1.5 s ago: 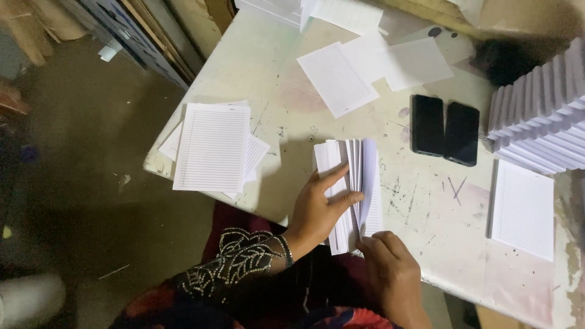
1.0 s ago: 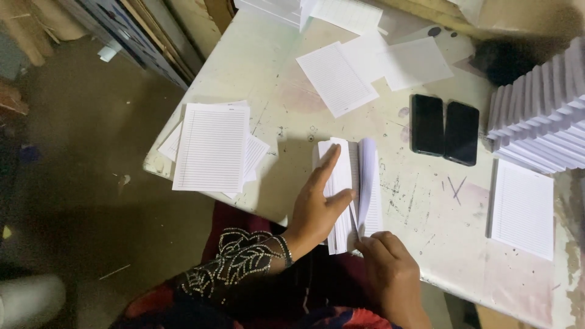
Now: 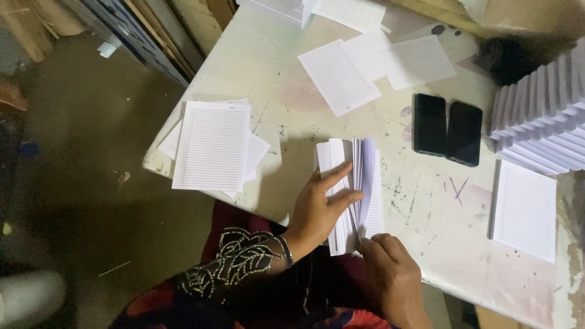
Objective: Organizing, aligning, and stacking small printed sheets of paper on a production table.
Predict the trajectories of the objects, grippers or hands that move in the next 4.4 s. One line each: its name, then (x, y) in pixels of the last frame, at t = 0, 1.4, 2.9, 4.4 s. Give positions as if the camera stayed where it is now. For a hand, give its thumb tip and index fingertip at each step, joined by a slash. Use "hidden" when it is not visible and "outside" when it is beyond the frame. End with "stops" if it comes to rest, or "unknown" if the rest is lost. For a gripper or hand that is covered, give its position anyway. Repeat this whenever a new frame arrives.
thick stack of lined sheets: (350, 194) (350, 194) (350, 195) (375, 219)
left hand: (360, 195)/(349, 163) (361, 196)/(349, 163) (358, 194)/(348, 163) (349, 220)/(346, 200)
right hand: (353, 249)/(357, 246) (353, 252)/(357, 246) (353, 251)/(358, 247) (386, 223)/(393, 200)

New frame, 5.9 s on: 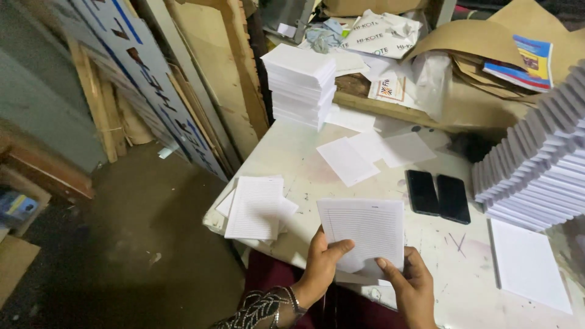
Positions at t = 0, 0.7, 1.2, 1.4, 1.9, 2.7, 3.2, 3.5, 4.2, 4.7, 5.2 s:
thick stack of lined sheets: (363, 238) (348, 245) (365, 244) (371, 248) (375, 242) (376, 247) (353, 261) (349, 254) (355, 252) (353, 250) (349, 248)
left hand: (353, 241)/(347, 221) (335, 249)/(331, 230) (323, 235)/(318, 223) (328, 233)/(325, 217) (343, 232)/(336, 226) (343, 238)/(336, 229) (322, 249)/(318, 242) (307, 238)/(311, 238) (314, 234)/(320, 231) (311, 233)/(318, 230) (307, 233)/(312, 227)
right hand: (381, 262)/(387, 259) (372, 275)/(381, 265) (382, 271)/(393, 259) (392, 267)/(403, 256) (390, 252)/(400, 247) (390, 256)/(403, 249) (367, 276)/(374, 259) (368, 272)/(373, 260) (381, 271)/(379, 254) (377, 268)/(380, 254) (370, 266)/(375, 251)

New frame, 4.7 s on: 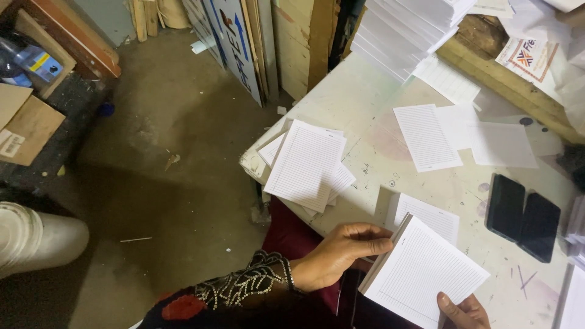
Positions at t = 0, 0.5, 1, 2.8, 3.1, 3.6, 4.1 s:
thick stack of lined sheets: (424, 272) (422, 270) (444, 284) (425, 261) (429, 255) (433, 255) (439, 252)
left hand: (389, 246)/(395, 242) (378, 237)/(385, 231) (378, 250)/(387, 247) (366, 243)/(373, 230) (374, 233)/(377, 227) (392, 237)/(380, 236) (398, 238)/(386, 238)
right hand: (439, 295)/(443, 275) (437, 295)/(443, 274) (459, 300)/(470, 295) unknown

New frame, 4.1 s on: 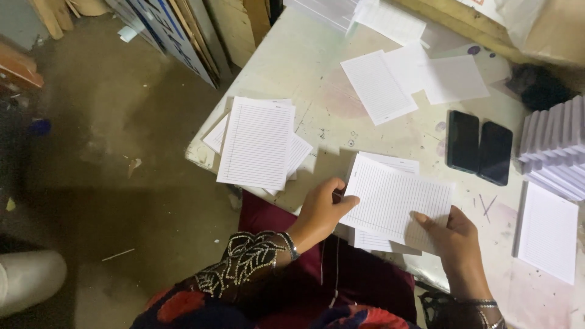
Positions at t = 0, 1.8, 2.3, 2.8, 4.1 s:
thick stack of lined sheets: (398, 203) hidden hidden hidden (439, 243)
stack of lined sheets: (257, 143) (262, 145) (263, 143) (276, 162) (350, 234)
left hand: (357, 198)/(346, 201) (235, 169)/(220, 161) (240, 149)/(228, 151) (248, 185)/(245, 177) (312, 261)/(302, 256)

